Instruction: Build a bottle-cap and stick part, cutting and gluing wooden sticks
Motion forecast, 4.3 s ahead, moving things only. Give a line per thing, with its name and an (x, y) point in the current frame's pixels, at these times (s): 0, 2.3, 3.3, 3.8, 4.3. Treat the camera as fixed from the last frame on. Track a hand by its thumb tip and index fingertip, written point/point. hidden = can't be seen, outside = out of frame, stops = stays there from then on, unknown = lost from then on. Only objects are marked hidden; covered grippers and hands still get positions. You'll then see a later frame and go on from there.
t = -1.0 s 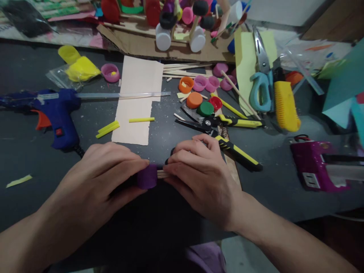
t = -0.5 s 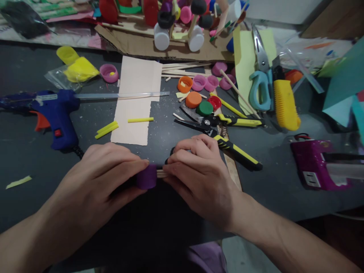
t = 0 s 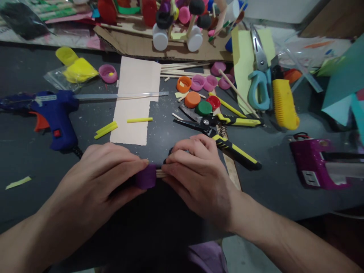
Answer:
stick assembly with purple and blue bottle caps: (160, 174) (168, 176) (169, 177) (167, 167) (164, 163)
left hand: (145, 183)/(148, 168) outside/(3, 106) (145, 192)/(146, 171) (148, 179)/(149, 161) (148, 178)/(145, 158)
right hand: (164, 167)/(163, 174) (343, 102)/(295, 111) (195, 180)/(193, 163) (179, 179)/(176, 153) (168, 164)/(171, 163)

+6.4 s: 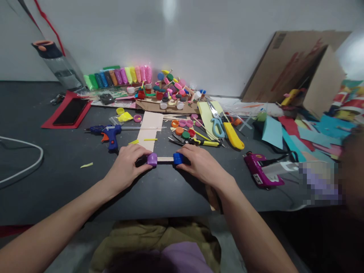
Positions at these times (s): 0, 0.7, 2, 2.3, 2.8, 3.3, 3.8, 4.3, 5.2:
right hand: (178, 165)/(177, 157) (174, 167)/(173, 151) (163, 161)/(164, 164) (163, 161)/(163, 164) (162, 163)/(163, 162) (179, 167)/(179, 159) (179, 164)/(178, 157) (178, 164)/(177, 157) (177, 164)/(176, 155)

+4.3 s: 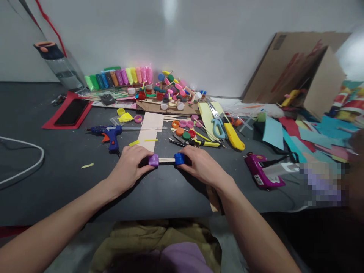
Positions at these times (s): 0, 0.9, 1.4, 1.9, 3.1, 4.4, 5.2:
stick assembly with purple and blue bottle caps: (167, 160) (167, 159) (167, 160) (166, 159) (163, 170) stops
left hand: (156, 165)/(154, 158) (155, 164)/(154, 157) (155, 164)/(154, 155) (154, 164)/(153, 151) (151, 173)/(152, 165) stops
right hand: (179, 164)/(178, 157) (177, 164)/(176, 155) (180, 163)/(178, 154) (182, 164)/(179, 152) (175, 175)/(172, 166) (161, 171)/(164, 173) (161, 171)/(163, 174)

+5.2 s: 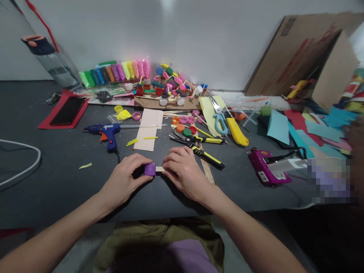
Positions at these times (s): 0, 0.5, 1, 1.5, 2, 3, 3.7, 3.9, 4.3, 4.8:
right hand: (161, 170)/(163, 173) (161, 170)/(163, 172) (177, 175)/(178, 161) (178, 174)/(177, 164) (161, 171)/(165, 172) (161, 171)/(165, 174) (162, 172)/(164, 174) (162, 172)/(165, 174) (161, 173)/(165, 174) (184, 163)/(183, 154)

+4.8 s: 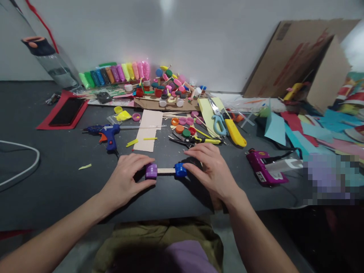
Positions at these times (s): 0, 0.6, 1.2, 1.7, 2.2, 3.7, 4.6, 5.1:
stick assembly with purple and blue bottle caps: (166, 171) (166, 171) (166, 171) (166, 171) (166, 171) (163, 168) (158, 165) (161, 167)
left hand: (155, 179)/(155, 162) (123, 153)/(130, 147) (127, 152)/(134, 147) (145, 164)/(147, 154) (151, 183)/(157, 159) (146, 161)/(150, 153) (159, 191)/(151, 161) (149, 177)/(150, 159)
right hand: (183, 164)/(183, 155) (199, 160)/(195, 161) (191, 163)/(192, 154) unknown

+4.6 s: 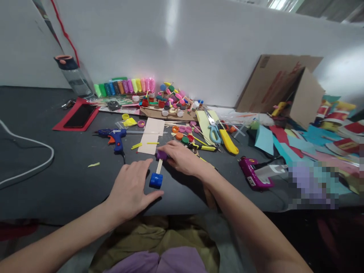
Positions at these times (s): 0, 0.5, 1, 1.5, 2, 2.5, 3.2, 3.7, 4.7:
stick assembly with purple and blue bottle caps: (159, 167) (162, 168) (163, 162) (165, 160) stops
left hand: (160, 189)/(154, 162) (151, 176)/(152, 160) (152, 165)/(155, 154) (153, 164)/(153, 147) (154, 162)/(155, 155) stops
right hand: (169, 158)/(158, 151) (175, 167)/(173, 161) (175, 165)/(176, 159) (179, 166)/(179, 152) (179, 163)/(177, 157) stops

